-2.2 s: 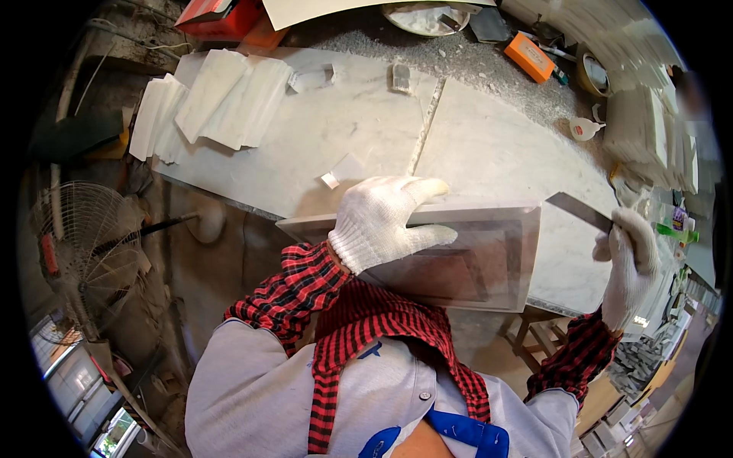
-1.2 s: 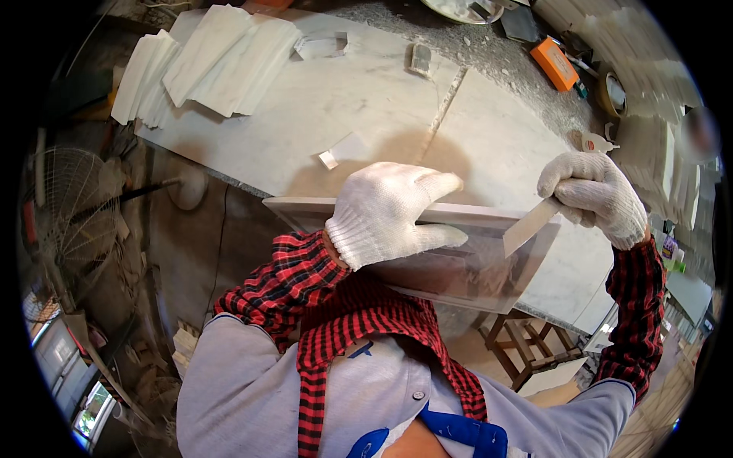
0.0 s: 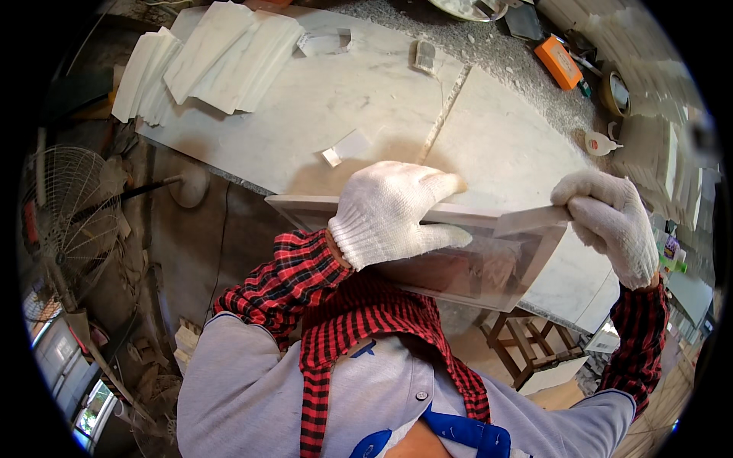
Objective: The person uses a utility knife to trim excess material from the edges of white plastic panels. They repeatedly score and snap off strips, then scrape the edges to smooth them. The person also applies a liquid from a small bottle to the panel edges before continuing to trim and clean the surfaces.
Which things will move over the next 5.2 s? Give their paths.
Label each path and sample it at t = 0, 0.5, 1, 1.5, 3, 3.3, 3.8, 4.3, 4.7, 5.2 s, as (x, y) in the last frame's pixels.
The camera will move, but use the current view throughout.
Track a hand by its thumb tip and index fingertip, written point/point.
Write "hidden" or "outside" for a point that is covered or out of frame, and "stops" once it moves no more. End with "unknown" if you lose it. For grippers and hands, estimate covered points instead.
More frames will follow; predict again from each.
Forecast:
square marble tile with gray inlay: (428, 252) (436, 254) (447, 248) (439, 243) (435, 251) (432, 267) (428, 266) (432, 265) (429, 257) (425, 260)
flat steel knife blade: (533, 220) (597, 148) (534, 231) (543, 202) (585, 227) (562, 221) (610, 239) (584, 242) (538, 230) (528, 315)
left hand: (455, 239)/(455, 185) (458, 234)/(455, 186) (441, 235)/(442, 194) (436, 234)/(439, 191) (450, 227)/(453, 176) (511, 225)/(499, 137) (516, 225)/(519, 147) (567, 195)/(563, 148) (482, 219)/(480, 177) (484, 200)/(470, 162)
right hand: (574, 205)/(556, 204) (629, 189)/(608, 163) (554, 272)/(533, 238) (562, 254)/(538, 216) (576, 263)/(568, 230) (555, 257)/(545, 236) (584, 266)/(581, 245) (572, 266)/(568, 251) (520, 255)/(531, 242) (516, 316)/(517, 309)

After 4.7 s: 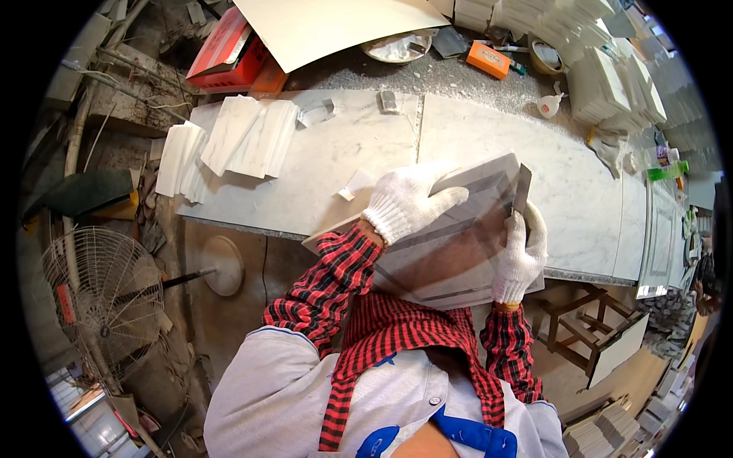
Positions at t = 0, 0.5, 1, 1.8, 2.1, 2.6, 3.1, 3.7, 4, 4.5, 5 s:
square marble tile with gray inlay: (441, 246) (441, 253) (440, 252) (479, 217) (497, 222) (504, 225) (504, 223) (502, 226) (502, 225) (503, 229) (530, 222)
flat steel knife blade: (521, 191) (563, 285) (537, 295) (603, 203) (606, 179) (593, 167) (596, 167) (582, 163) (572, 167) (592, 193) (590, 237)
left hand: (464, 194)/(454, 168) (464, 184)/(446, 164) (456, 168)/(440, 156) (421, 127)/(410, 137) (437, 151)/(426, 158) (440, 168)/(422, 167) (446, 178)/(421, 173) (433, 285)/(426, 280) (432, 278)/(426, 275) (433, 278)/(426, 274) (487, 298)/(482, 289)
right hand: (516, 217)/(521, 204) (552, 290)/(552, 286) (522, 302)/(522, 292) (595, 219)/(587, 210) (605, 198)/(597, 189) (597, 186)/(589, 179) (598, 180)/(590, 173) (581, 177)/(576, 177) (576, 180)/(572, 182) (592, 210)/(591, 206) (588, 252)/(587, 246)

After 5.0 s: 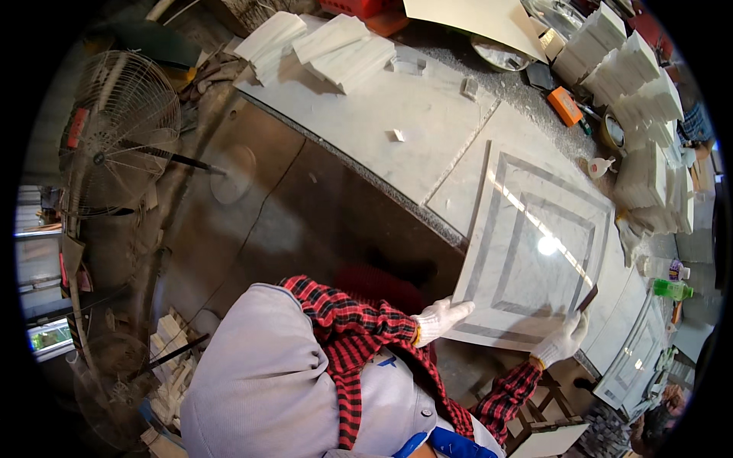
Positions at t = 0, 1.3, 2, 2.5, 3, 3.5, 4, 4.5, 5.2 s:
flat steel knife blade: (586, 300) (495, 163) (487, 148) (477, 138) (524, 188) stops
small translucent white plastic strip: (403, 135) (447, 152) (464, 144) (464, 157) (459, 154) (478, 157) (480, 162) (471, 160) (497, 142)
left hand: (470, 307)/(466, 301) (422, 150)/(435, 146) (459, 146)/(464, 128) (454, 164)/(467, 149) (444, 149)/(457, 142) (463, 171)/(478, 150) (470, 168)/(481, 147) (463, 165)/(476, 152) (482, 143)/(490, 142)
right hand: (578, 315)/(579, 311) (505, 189)/(511, 176) (473, 183)/(481, 173) (466, 173)/(475, 166) (510, 227)/(530, 216) (476, 177)/(483, 165) (481, 181)/(486, 172) (479, 171)/(480, 161) (489, 154)/(493, 150)

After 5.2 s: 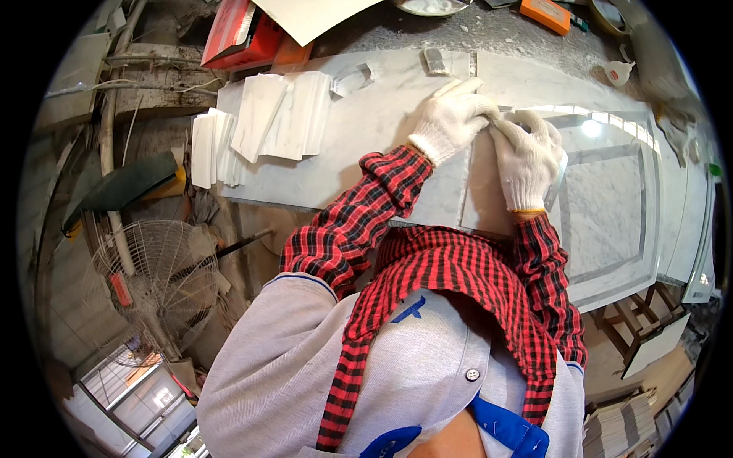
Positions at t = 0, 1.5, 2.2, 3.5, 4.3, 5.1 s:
flat steel knife blade: (557, 181) (557, 181) (557, 181) (581, 210) (459, 7) (521, 54)
left hand: (484, 121)/(491, 115) (487, 123)/(495, 85) (479, 118)/(485, 87) (480, 121)/(492, 94) stops
right hand: (498, 132)/(500, 126) (508, 114)/(499, 104) (506, 240)/(552, 198) (581, 243)/(581, 239) (485, 9)/(484, 7) (552, 74)/(545, 69)

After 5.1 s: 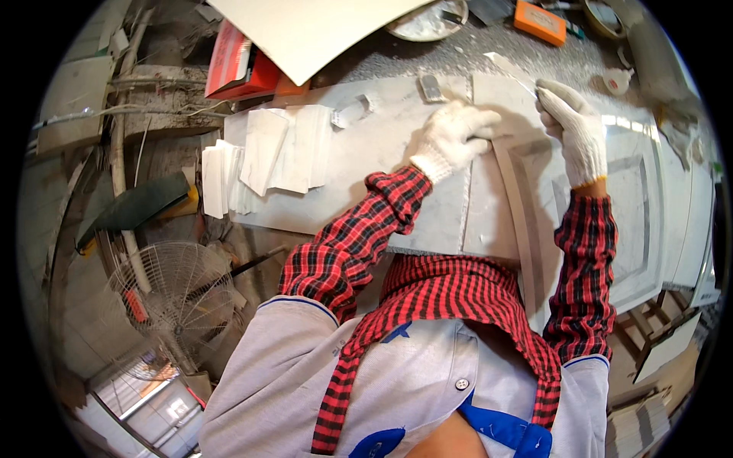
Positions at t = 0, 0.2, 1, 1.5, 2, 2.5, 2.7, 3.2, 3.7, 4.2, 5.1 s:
flat steel knife blade: (513, 73) (546, 143) (525, 169) (512, 173) (511, 165) (516, 166) (528, 167) (547, 121) (444, 37) (465, 51) (527, 158)
right hand: (544, 92)/(538, 85) (573, 162)/(569, 153) (549, 191)/(551, 177) (535, 195)/(530, 188) (534, 187)/(529, 180) (544, 183)/(539, 177) (551, 185)/(545, 178) (578, 139)/(571, 130) (459, 36)/(458, 36) (484, 53)/(478, 47) (549, 177)/(546, 166)

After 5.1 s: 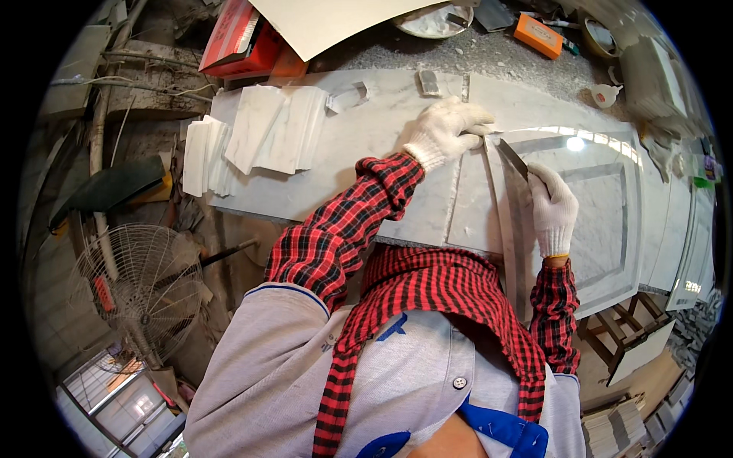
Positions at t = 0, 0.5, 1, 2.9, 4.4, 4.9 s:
flat steel knife blade: (514, 159) (516, 165) (509, 156) (504, 165) (505, 160) (499, 158)
right hand: (536, 178)/(533, 167) (538, 185)/(535, 171) (525, 183)/(525, 166) (518, 189)/(520, 173) (518, 187)/(522, 172) (513, 185)/(514, 169)

